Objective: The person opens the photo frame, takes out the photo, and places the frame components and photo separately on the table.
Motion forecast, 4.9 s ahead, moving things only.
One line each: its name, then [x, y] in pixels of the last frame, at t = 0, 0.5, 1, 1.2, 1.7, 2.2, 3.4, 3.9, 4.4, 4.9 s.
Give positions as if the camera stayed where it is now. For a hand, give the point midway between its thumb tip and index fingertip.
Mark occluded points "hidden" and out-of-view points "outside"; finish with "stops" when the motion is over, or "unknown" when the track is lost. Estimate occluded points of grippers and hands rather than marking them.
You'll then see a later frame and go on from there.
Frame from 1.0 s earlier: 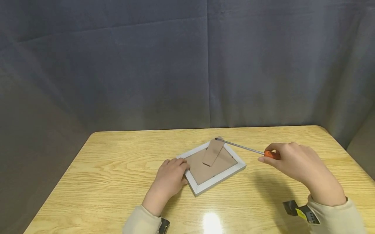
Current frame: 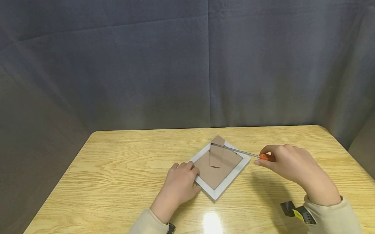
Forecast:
orange-handled screwdriver: [261, 157] [261, 157] [260, 157] [259, 158] [258, 158] [257, 159] [254, 161] [253, 161] stops
right hand: [256, 159] [255, 159] [254, 160] [254, 160] [253, 161] [251, 161] [249, 164] stops

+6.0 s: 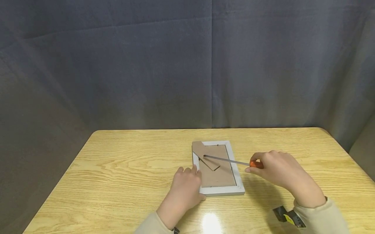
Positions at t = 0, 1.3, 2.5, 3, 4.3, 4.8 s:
white photo frame with brown backing: [216, 166] [216, 167] [215, 166] [215, 166] [217, 154] [216, 153]
orange-handled screwdriver: [251, 164] [245, 167] [239, 169] [228, 160] hidden hidden
right hand: [246, 166] [241, 170] [240, 171] [237, 160] unknown

